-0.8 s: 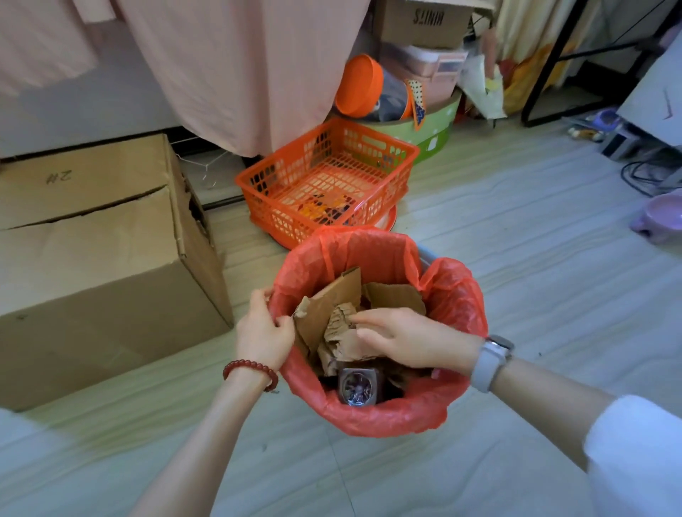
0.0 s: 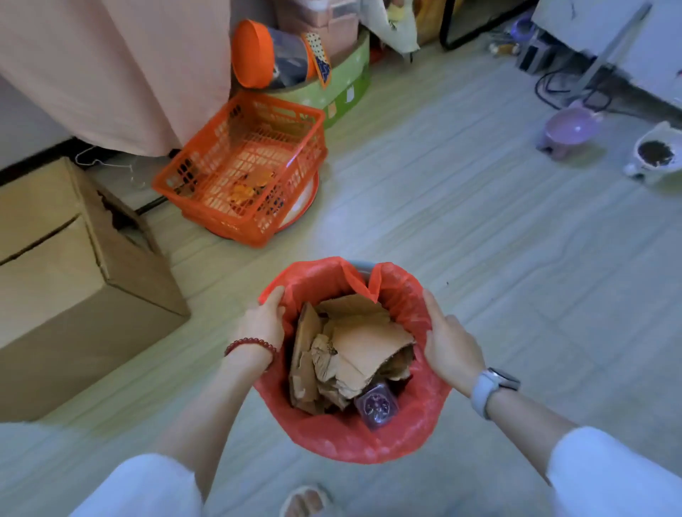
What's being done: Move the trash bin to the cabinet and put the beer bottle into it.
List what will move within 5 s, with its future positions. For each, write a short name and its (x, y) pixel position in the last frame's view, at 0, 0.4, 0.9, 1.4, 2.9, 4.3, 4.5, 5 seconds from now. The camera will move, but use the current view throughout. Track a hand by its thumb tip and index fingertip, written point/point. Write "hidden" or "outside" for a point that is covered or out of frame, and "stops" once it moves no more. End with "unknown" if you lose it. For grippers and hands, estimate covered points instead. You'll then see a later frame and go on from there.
trash bin with red liner: (352, 360) (560, 497) hidden hidden hidden hidden hidden hidden
left hand: (279, 303)/(282, 282) (388, 376)/(390, 335) unknown
right hand: (430, 332)/(426, 284) outside unknown

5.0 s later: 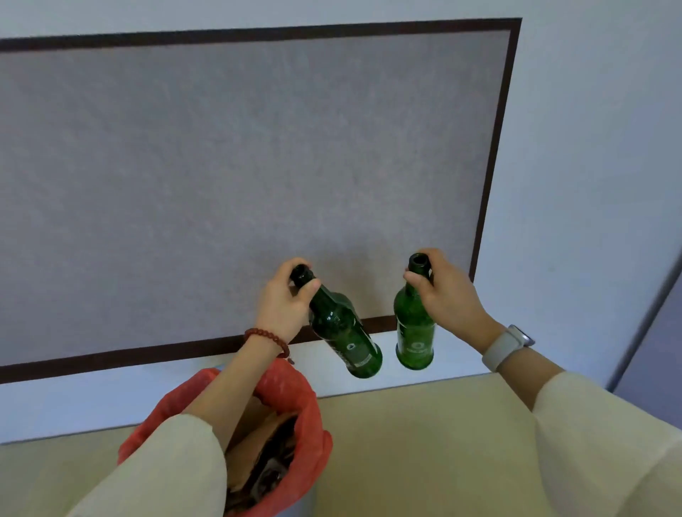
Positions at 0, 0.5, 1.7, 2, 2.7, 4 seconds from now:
trash bin with red liner: (240, 448) (240, 448) (240, 448) (198, 453) (220, 476) outside
green beer bottle: (341, 327) (163, 382) (210, 497) stops
green beer bottle: (416, 318) (205, 351) (128, 448) stops
left hand: (316, 282)/(312, 268) (138, 324)/(133, 305) (186, 448)/(203, 428) (166, 399)/(161, 368) (169, 401)/(180, 390) outside
right hand: (405, 269)/(411, 257) (253, 259)/(259, 251) (269, 405)/(261, 400) (261, 424)/(273, 394) (297, 409)/(322, 434) outside

